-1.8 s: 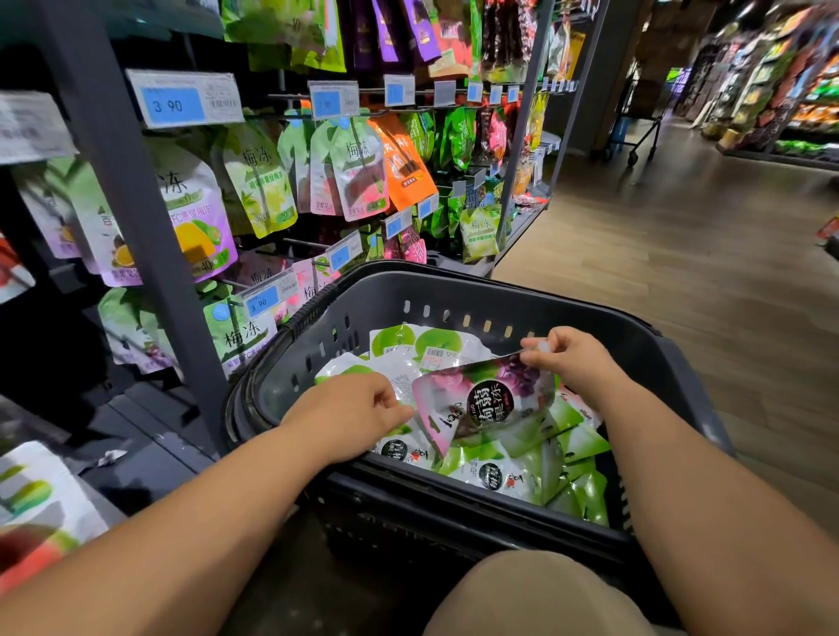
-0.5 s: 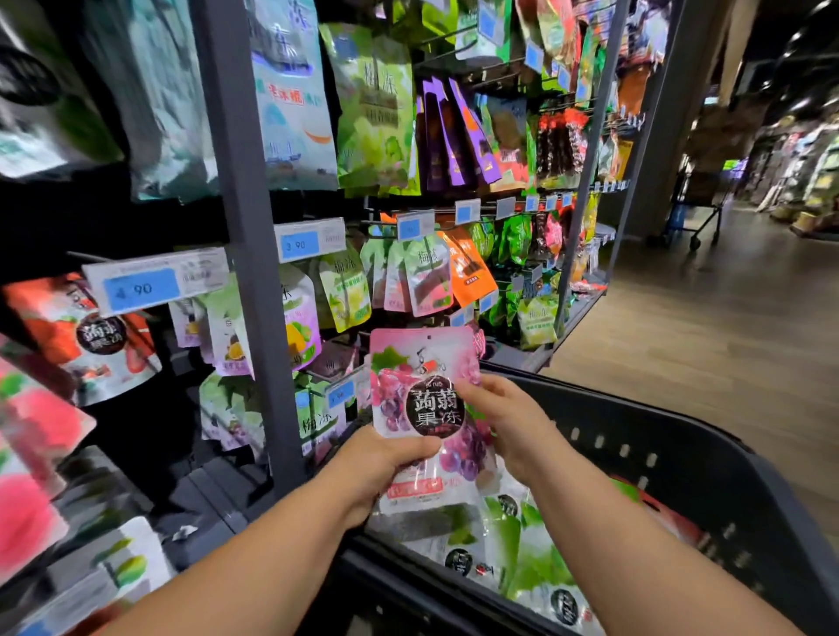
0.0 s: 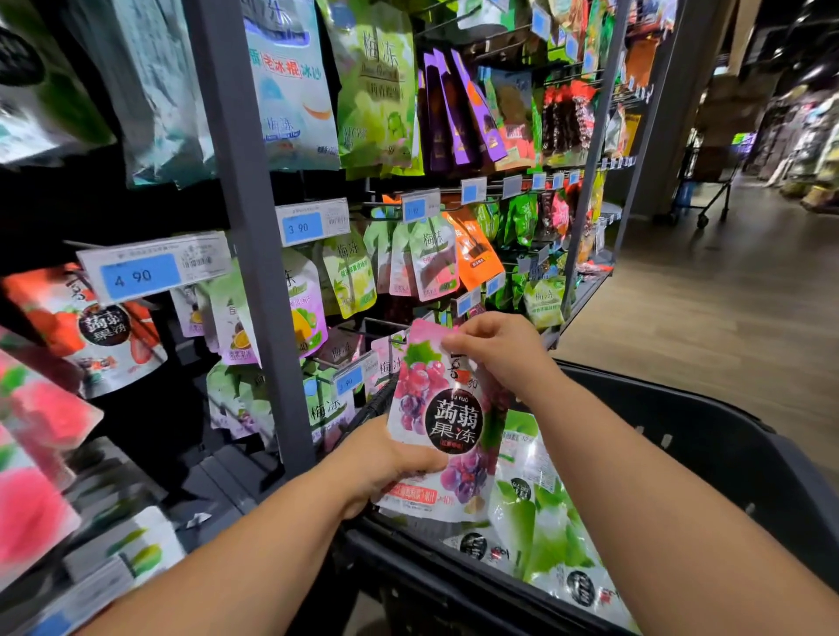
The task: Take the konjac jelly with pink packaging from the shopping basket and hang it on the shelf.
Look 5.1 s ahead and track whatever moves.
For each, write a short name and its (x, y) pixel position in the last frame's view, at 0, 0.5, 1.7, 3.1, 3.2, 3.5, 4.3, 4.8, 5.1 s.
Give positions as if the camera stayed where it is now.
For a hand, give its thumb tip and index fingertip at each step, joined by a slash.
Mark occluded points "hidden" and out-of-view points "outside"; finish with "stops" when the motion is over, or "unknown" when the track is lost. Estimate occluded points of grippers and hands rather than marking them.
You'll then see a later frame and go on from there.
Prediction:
pink grape konjac jelly pouch: (446, 422) (392, 385) (398, 390) (405, 394) (405, 395) (404, 391) (178, 359) outside outside
green plum jelly pouch: hidden (516, 486) (532, 470) (528, 449) (527, 452) (523, 406) (320, 325) (8, 271) outside
left hand: (451, 468)/(449, 434) (406, 419)/(387, 401) (409, 422)/(389, 404) (416, 429)/(392, 408) (416, 429)/(393, 408) (416, 427)/(398, 401) (269, 406)/(240, 379) outside outside
right hand: (438, 338)/(452, 348) (487, 413)/(499, 417) (530, 404)/(516, 394) (528, 427)/(534, 407) (531, 440)/(533, 425) (530, 399)/(528, 391) (320, 299)/(337, 277) (25, 407)/(115, 296) outside/(17, 205)

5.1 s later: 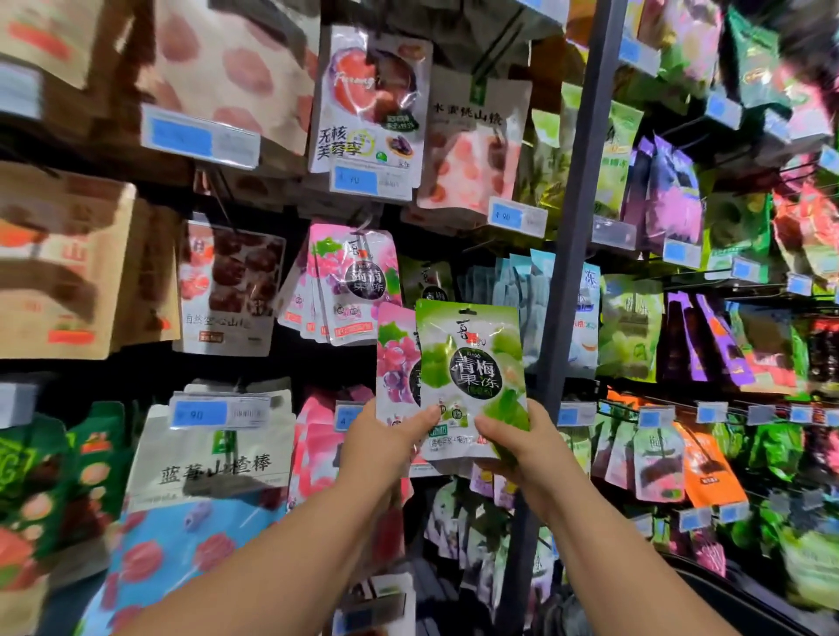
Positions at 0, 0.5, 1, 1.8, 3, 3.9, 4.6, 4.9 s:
pink grape konjac jelly pouch: (399, 386) (393, 356) (385, 335) (361, 283) (357, 289) (346, 289) stops
green plum jelly pouch: (472, 380) (473, 348) (462, 336) (437, 299) (430, 302) (473, 296) (495, 286) (496, 281)
left hand: (440, 412)/(423, 407) (412, 379)/(402, 377) (396, 353)/(388, 341) (370, 295)/(365, 296) (362, 288)/(328, 301) (462, 317)/(447, 318) (491, 310)/(476, 305) (494, 309)/(480, 303)
right hand: (469, 424)/(486, 399) (475, 387)/(493, 368) (467, 375)/(481, 358) (442, 343)/(462, 318) (430, 345)/(447, 323) (471, 332)/(482, 321) (497, 318)/(507, 308) (502, 316)/(508, 304)

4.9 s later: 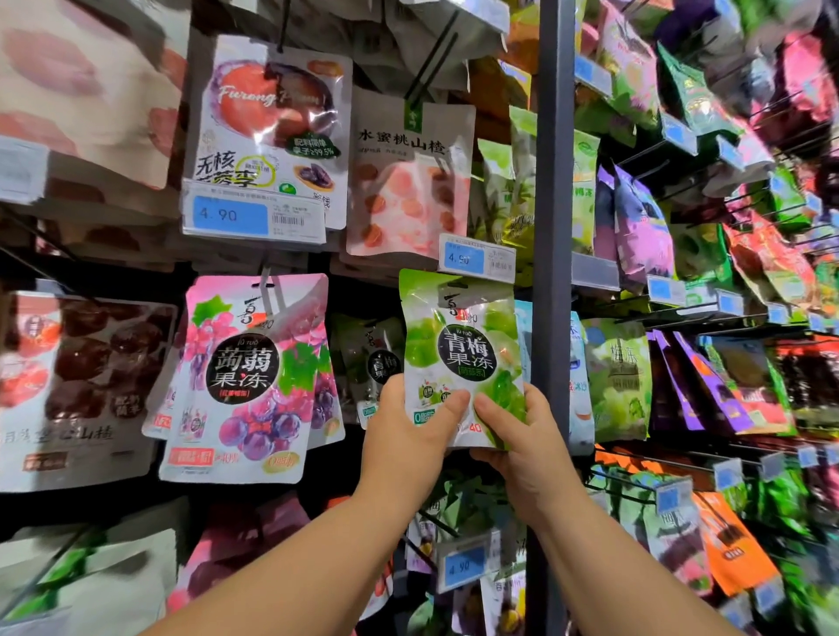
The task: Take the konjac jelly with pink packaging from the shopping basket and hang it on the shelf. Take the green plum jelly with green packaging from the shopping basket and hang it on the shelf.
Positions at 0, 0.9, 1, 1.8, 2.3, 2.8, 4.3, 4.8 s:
green plum jelly pouch: (464, 357) (437, 369) (438, 369) (431, 371) stops
left hand: (463, 391)/(443, 382) (429, 410)/(408, 413) (429, 417)/(409, 421) (591, 575)/(568, 573) outside outside outside outside
right hand: (475, 399)/(481, 376) (442, 421)/(455, 401) (444, 423)/(454, 408) (580, 582)/(586, 591) outside outside outside outside

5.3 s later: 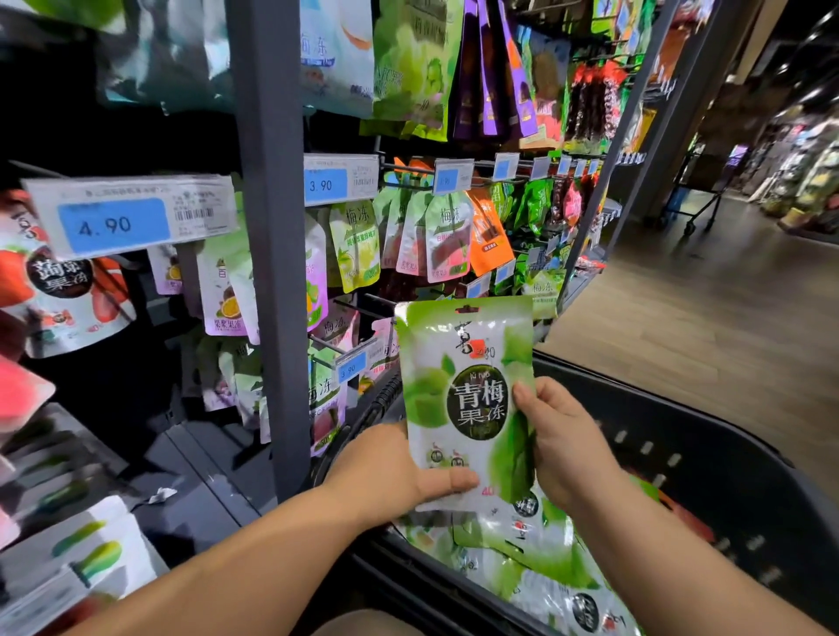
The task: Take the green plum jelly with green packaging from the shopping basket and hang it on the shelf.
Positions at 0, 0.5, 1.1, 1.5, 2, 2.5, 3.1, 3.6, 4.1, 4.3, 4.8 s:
green plum jelly pouch: (469, 401) (431, 395) (421, 390) (422, 391) (424, 392) (423, 390) (390, 364) (264, 253) outside outside outside
green plum jelly pouch: (518, 519) (518, 519) (513, 512) (522, 502) (539, 492) (519, 497) (575, 366) (428, 193) (143, 16) outside outside
left hand: (478, 474)/(462, 450) (439, 437)/(426, 431) (433, 425)/(418, 424) (445, 428)/(405, 411) (436, 425)/(399, 415) (433, 429)/(411, 415) (407, 399)/(386, 383) (340, 281)/(317, 284) (55, 135)/(5, 126) outside outside
right hand: (514, 387)/(515, 400) (526, 408)/(524, 416) (543, 464)/(564, 461) (555, 436)/(581, 442) (559, 437)/(553, 428) (551, 464)/(558, 449) (612, 355)/(614, 361) (507, 248)/(495, 247) (184, 203)/(287, 136) (191, 73)/(230, 19) outside

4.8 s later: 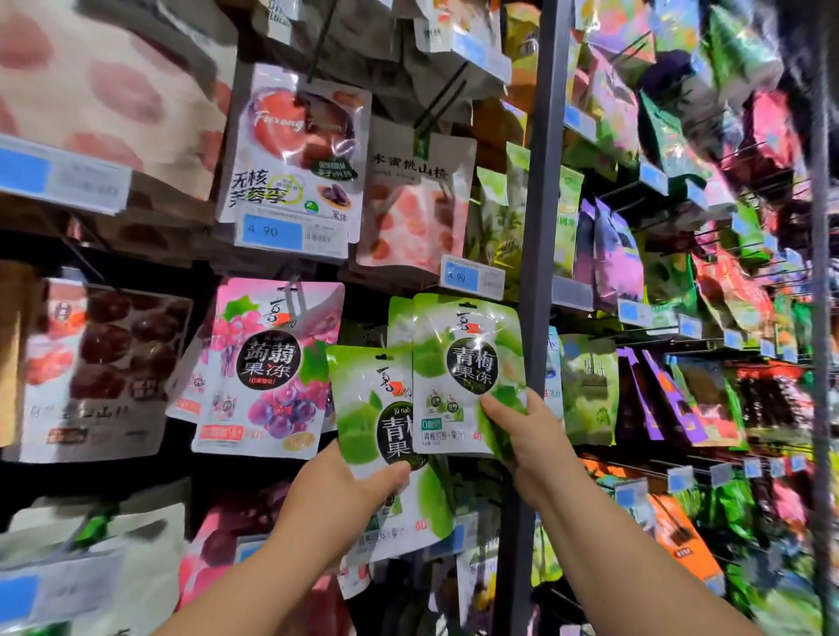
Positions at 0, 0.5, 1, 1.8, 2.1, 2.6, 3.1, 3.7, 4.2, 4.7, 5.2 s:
green plum jelly pouch: (391, 446) (378, 454) (366, 458) (393, 458) (426, 427) (457, 377) (447, 365) (433, 369) (435, 366) (435, 366) hidden
green plum jelly pouch: (469, 374) (456, 363) (446, 366) (386, 350) (386, 350) (386, 350) (386, 350) (386, 350) (386, 350) (386, 350) hidden
left hand: (405, 464)/(394, 457) (392, 471)/(378, 463) (380, 475)/(366, 464) (412, 475)/(393, 461) (433, 446)/(423, 444) (464, 387)/(442, 377) (451, 370)/(431, 370) (423, 394)/(389, 391) (478, 492)/(451, 496) outside outside
right hand: (478, 398)/(483, 387) (464, 385)/(467, 374) (459, 385)/(462, 377) (469, 406)/(479, 396) (458, 425)/(450, 435) (488, 391)/(484, 403) (473, 371)/(471, 385) (459, 403)/(473, 410) (534, 497)/(542, 519) outside outside

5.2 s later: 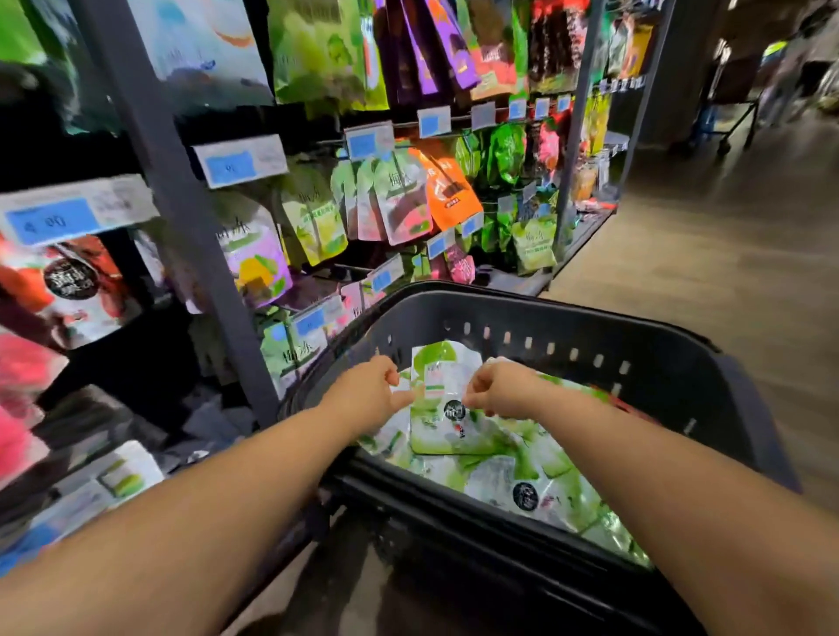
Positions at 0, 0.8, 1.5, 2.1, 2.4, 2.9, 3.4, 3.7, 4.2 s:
green plum jelly pouch: (446, 400) (444, 400) (457, 342) (446, 350) (445, 341) (445, 354) (401, 314) (405, 317) (409, 319)
green plum jelly pouch: (520, 493) (520, 493) (520, 493) (520, 493) (520, 493) (520, 493) (520, 493) (528, 503) (541, 516)
left hand: (415, 392)/(392, 385) (405, 422)/(388, 408) (419, 402)/(401, 386) (423, 400)/(401, 383) (405, 396)/(432, 379) (421, 401)/(440, 383) (403, 355)/(405, 345) (412, 364)/(412, 345) (407, 360)/(413, 343)
right hand: (460, 402)/(474, 404) (448, 459)/(461, 426) (480, 329)/(486, 337) (452, 299)/(450, 303) (456, 266)/(455, 270) (466, 287)/(474, 287) (479, 473)/(481, 472) (468, 506)/(473, 500) (476, 476)/(484, 477)

